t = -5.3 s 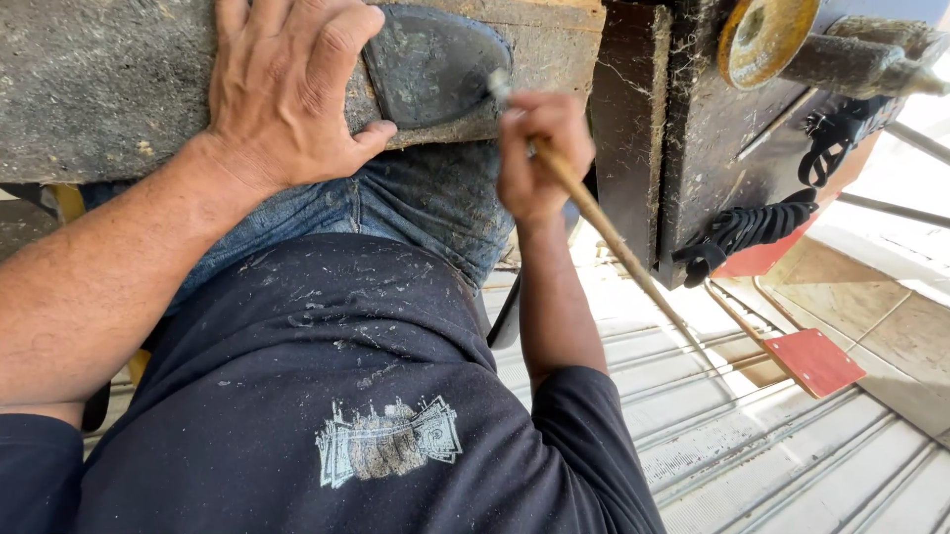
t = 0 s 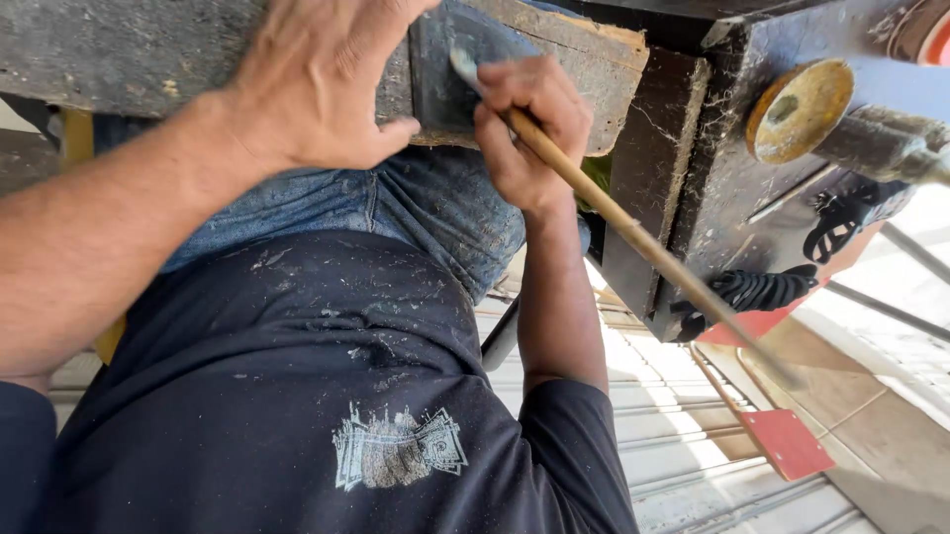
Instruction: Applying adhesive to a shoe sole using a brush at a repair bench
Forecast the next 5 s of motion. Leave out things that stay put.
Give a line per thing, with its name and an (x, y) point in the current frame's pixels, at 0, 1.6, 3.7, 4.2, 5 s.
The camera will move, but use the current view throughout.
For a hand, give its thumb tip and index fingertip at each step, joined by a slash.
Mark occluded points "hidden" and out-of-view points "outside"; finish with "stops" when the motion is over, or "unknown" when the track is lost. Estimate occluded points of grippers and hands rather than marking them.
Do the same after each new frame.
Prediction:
long wooden-handled brush: (626, 223) (673, 277) (809, 212) stops
crusty glue bottle: (883, 145) (883, 145) (879, 194) (840, 180) (847, 170)
left hand: (413, 123)/outside (401, 116)/(420, 12) (418, 120)/(433, 13) stops
right hand: (488, 106)/(487, 105) (520, 153)/(519, 170) (845, 147)/(872, 171) (813, 208)/(855, 172) (821, 214)/(862, 161)

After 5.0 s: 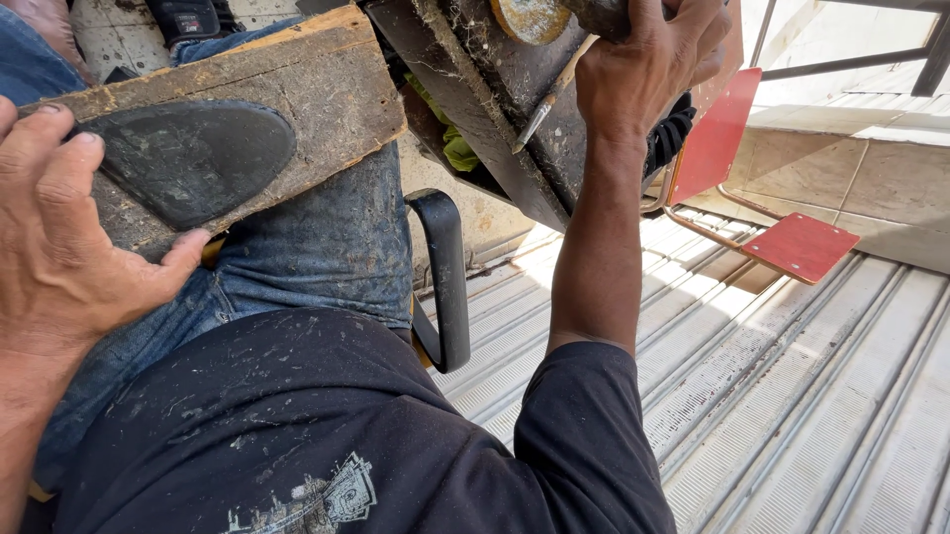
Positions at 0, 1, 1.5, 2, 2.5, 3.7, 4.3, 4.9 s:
long wooden-handled brush: (558, 86) (558, 86) (581, 80) (728, 185) (750, 24) (409, 156) (336, 175) (156, 166)
black rubber half sole: (188, 159) (191, 156) (194, 155) (194, 159) (192, 162) (200, 169) (183, 176) (139, 197)
crusty glue bottle: (606, 15) hidden hidden hidden hidden outside stops
left hand: (192, 225)/(89, 143) (198, 220)/(87, 145) (191, 226)/(94, 142) (199, 223)/(88, 148) (198, 224)/(90, 149) (203, 226)/(95, 160) (210, 231)/(87, 157) (206, 223)/(30, 153)
right hand: (623, 65)/outside outside (551, 94)/(582, 80) (610, 76)/(626, 70) outside/(562, 29) (310, 149)/(336, 147) (240, 114)/(277, 118) (69, 161)/(106, 149)

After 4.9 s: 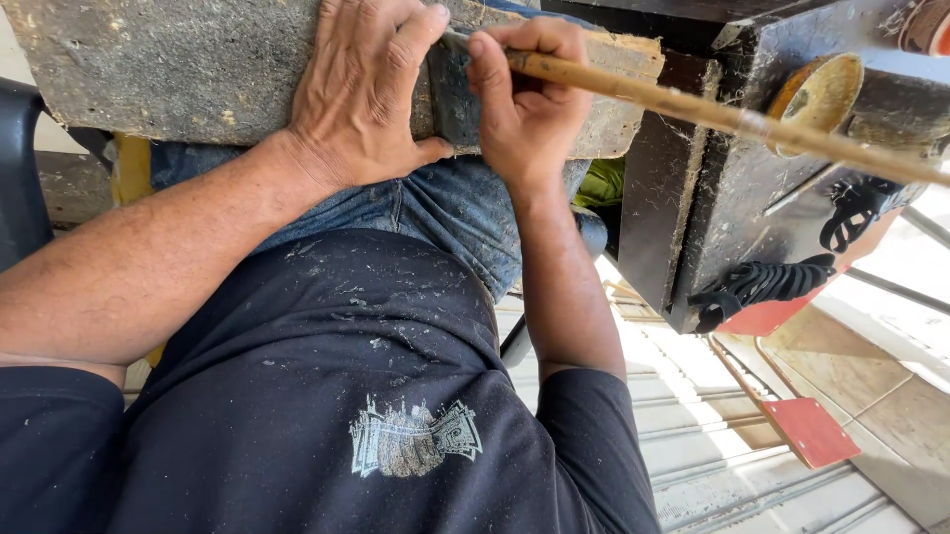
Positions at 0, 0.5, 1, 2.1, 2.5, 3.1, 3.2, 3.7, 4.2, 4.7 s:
long wooden-handled brush: (705, 108) (748, 208) (696, 196) (730, 165) (700, 134) (924, 328) outside outside (895, 317) (767, 235)
black rubber half sole: (457, 89) (490, 87) (492, 89) (487, 87) (448, 92) (500, 92) (505, 94) (503, 54) (508, 77) (514, 99)
left hand: (468, 136)/(439, 14) (450, 139)/(447, 21) (449, 143)/(449, 25) (449, 145)/(452, 19) (451, 146)/(438, 3) (448, 149)/(476, 25) (445, 142)/(489, 24) (426, 45)/outside unknown
right hand: (479, 39)/(509, 47) (600, 120)/(616, 132) (561, 128)/(579, 143) (576, 71)/(600, 85) (483, 49)/(506, 56) (817, 181)/(826, 190) (846, 167)/(863, 173) (878, 115)/(866, 141) (861, 233)/(880, 243) (620, 145)/(650, 148)

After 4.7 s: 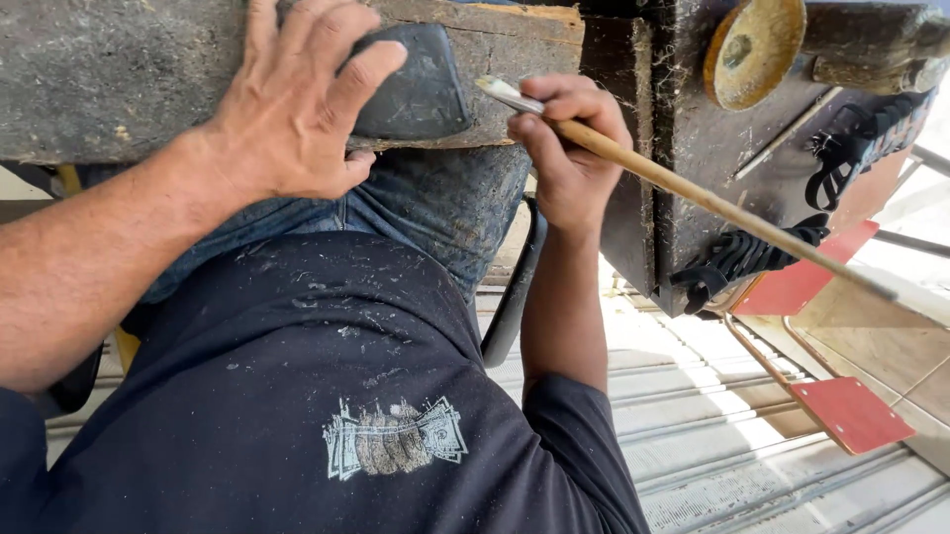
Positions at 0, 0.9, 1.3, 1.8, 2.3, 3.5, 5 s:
long wooden-handled brush: (687, 190) (689, 67) (606, 94) (588, 129) (640, 109) (519, 249) hidden
black rubber half sole: (413, 83) (396, 86) (375, 92) (372, 91) (393, 81) stops
left hand: (367, 149)/(396, 56) (336, 129)/(337, 50) (332, 128)/(323, 45) (332, 127)/(321, 44) (340, 129)/(331, 47) (342, 117)/(317, 38) (338, 111)/(330, 42)
right hand: (524, 115)/(552, 113) (482, 120)/(500, 120) (412, 46)/(433, 51) (396, 44)/(411, 48) (465, 39)/(482, 39) (361, 118)/(369, 130) unknown

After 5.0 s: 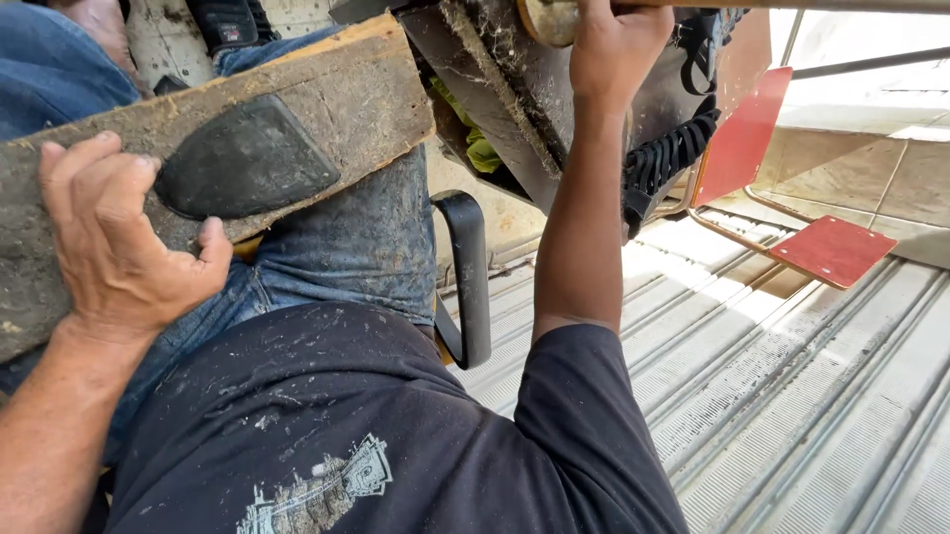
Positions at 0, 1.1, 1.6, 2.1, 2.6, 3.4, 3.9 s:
long wooden-handled brush: hidden (546, 118) (440, 232) (429, 254) (393, 243) (747, 3) (671, 115)
black rubber half sole: (245, 160) (242, 167) (229, 164) (234, 163) (220, 175) (235, 182) (235, 182)
left hand: (201, 216)/(148, 168) (190, 225)/(136, 180) (187, 234)/(134, 186) (189, 225)/(139, 179) (188, 231)/(139, 181) (137, 204)/(117, 167) outside

